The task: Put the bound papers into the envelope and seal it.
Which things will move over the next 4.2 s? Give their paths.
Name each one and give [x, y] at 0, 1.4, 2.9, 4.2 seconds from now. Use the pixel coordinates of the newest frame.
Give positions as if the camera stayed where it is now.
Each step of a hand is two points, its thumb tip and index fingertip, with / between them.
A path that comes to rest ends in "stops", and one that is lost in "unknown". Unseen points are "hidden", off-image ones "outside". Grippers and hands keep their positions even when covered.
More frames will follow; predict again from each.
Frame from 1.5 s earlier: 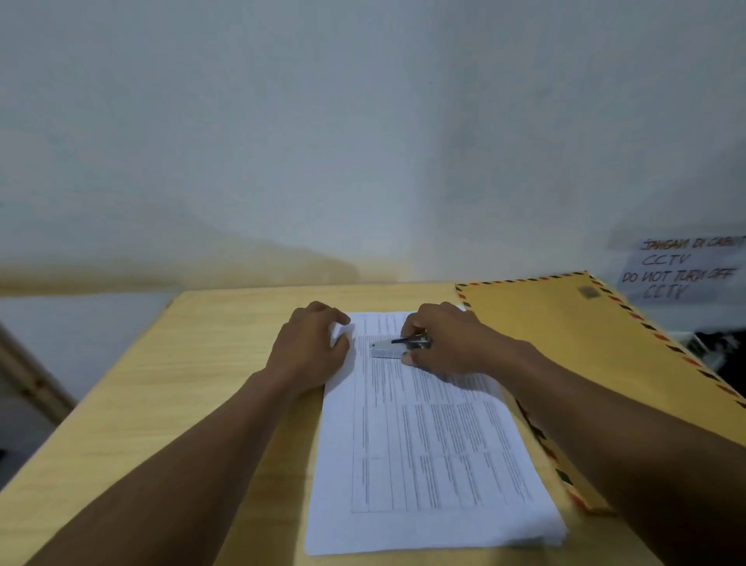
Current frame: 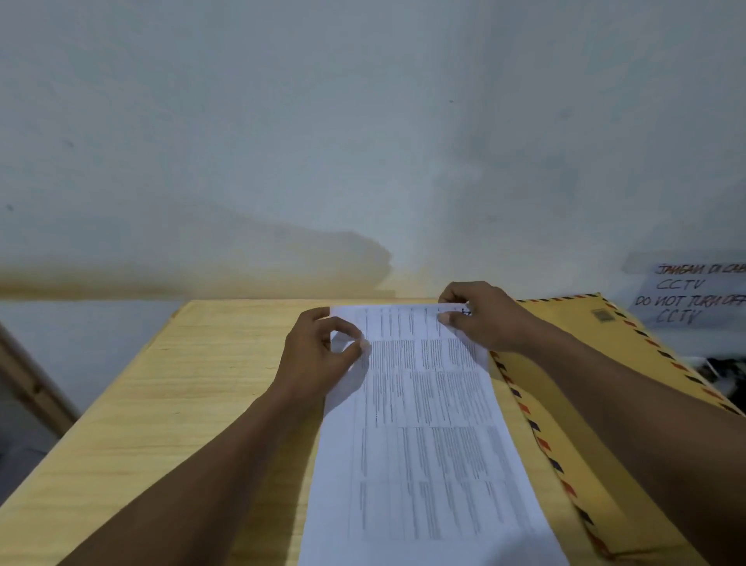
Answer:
silver and yellow stapler: [458, 309] [402, 319] stops
stack of printed white papers: [422, 426] outside outside outside
yellow string-tie envelope with striped border: [606, 408] [606, 408] [597, 379] [612, 392]
left hand: [363, 343]/[361, 337] [609, 375]/[594, 352] outside/[697, 482] outside/[675, 486]
right hand: [442, 312]/[445, 315] outside outside unknown

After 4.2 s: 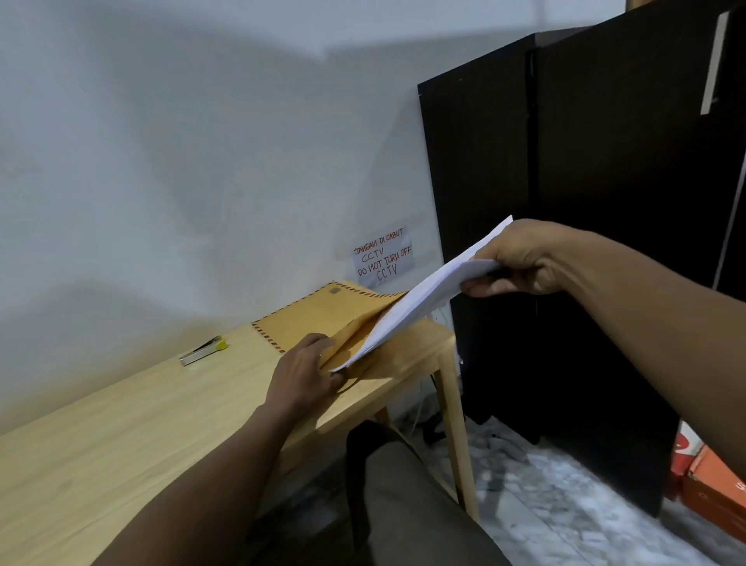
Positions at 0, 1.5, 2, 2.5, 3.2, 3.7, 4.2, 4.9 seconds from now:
stack of printed white papers: [424, 296] [352, 351] [342, 357] [332, 363] hidden hidden hidden hidden
yellow string-tie envelope with striped border: [332, 322] [313, 324] [314, 324] [311, 323] [324, 321] [337, 340] [342, 371] [355, 367]
left hand: [348, 370]/[337, 341] [353, 374]/[340, 346] [336, 367]/[329, 357] [319, 355]/[316, 359] [287, 332]/[264, 321] [262, 364]/[256, 355] [246, 360]/[251, 343] [280, 355]/[269, 356]
right hand: [472, 278]/[470, 278] [370, 333]/[369, 329] [351, 356]/[348, 341] [357, 374]/[343, 360] [302, 328]/[318, 343] [293, 320]/[290, 331] [332, 308]/[346, 305] [306, 337]/[312, 335]

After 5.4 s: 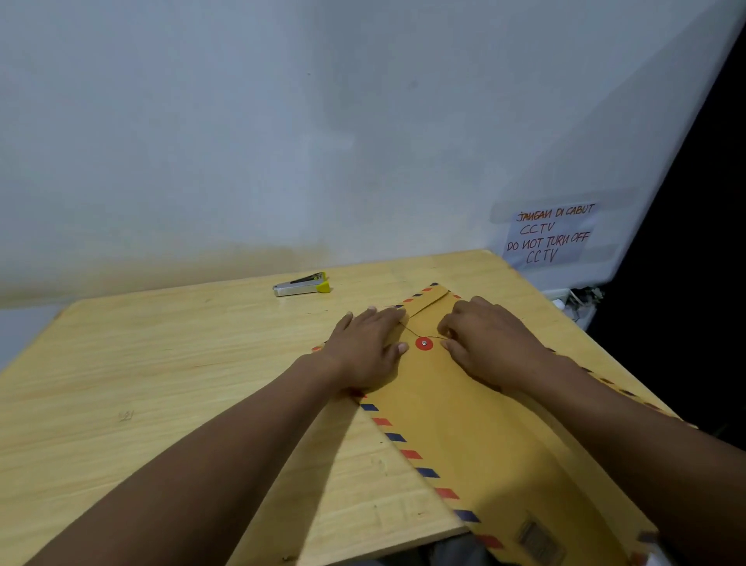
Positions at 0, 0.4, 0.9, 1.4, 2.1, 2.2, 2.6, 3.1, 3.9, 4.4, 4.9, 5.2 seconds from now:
yellow string-tie envelope with striped border: [495, 426] [479, 411] [474, 414] [473, 414] [462, 419] [456, 419] [453, 413] [452, 418] [463, 434] [458, 430] [462, 431] [464, 435]
left hand: [404, 341]/[403, 307] [405, 336]/[402, 313] [405, 333]/[422, 327] [403, 336]/[420, 327] [394, 341]/[386, 327] [394, 344]/[389, 327] [395, 342]/[391, 325] [393, 343]/[393, 324] [394, 340]/[392, 325] [390, 340]/[386, 321] [392, 340]/[391, 319] [398, 341]/[417, 323]
right hand: [438, 334]/[434, 322] [457, 325]/[448, 332] [459, 322]/[455, 328] [440, 341]/[427, 340] [412, 325]/[411, 338] [400, 320]/[401, 328] [392, 311]/[398, 310] [414, 307]/[417, 308] [435, 355]/[427, 349] [396, 351]/[399, 354] [463, 354]/[469, 364] [447, 360]/[433, 358]

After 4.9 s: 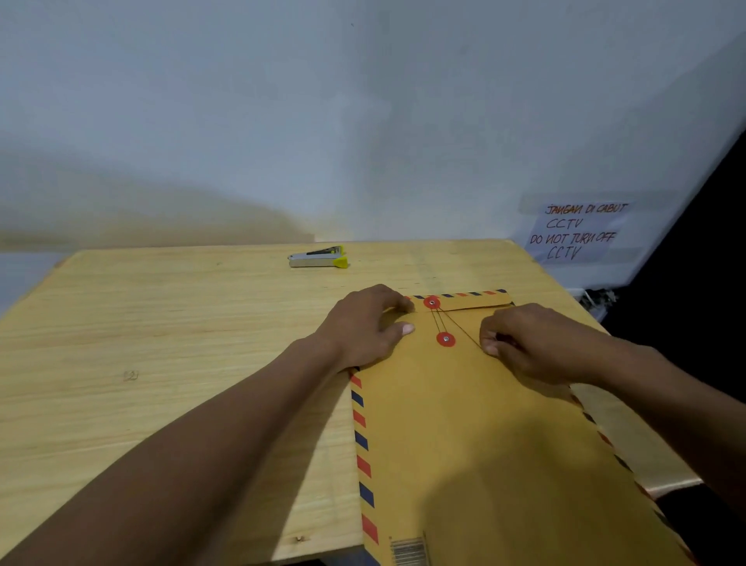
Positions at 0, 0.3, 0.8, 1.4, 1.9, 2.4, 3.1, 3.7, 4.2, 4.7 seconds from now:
yellow string-tie envelope with striped border: [478, 422] [480, 426] [480, 424] [479, 425] [480, 428] [477, 424] [474, 411] [471, 412] [477, 423] [441, 368]
left hand: [411, 323]/[411, 301] [419, 324]/[438, 308] [413, 324]/[412, 300] [420, 329]/[438, 320] [432, 336]/[450, 328] [413, 326]/[411, 290] [412, 325]/[403, 288] [414, 325]/[406, 293] [413, 321]/[406, 305] [314, 272]/[315, 259]
right hand: [486, 344]/[492, 355] [471, 348]/[454, 346] [458, 356]/[437, 342] [473, 360]/[466, 358] [475, 364]/[463, 360] [443, 354]/[434, 353] [415, 300]/[417, 295] [434, 297]/[436, 296] [466, 353]/[464, 344] [419, 330]/[417, 295]

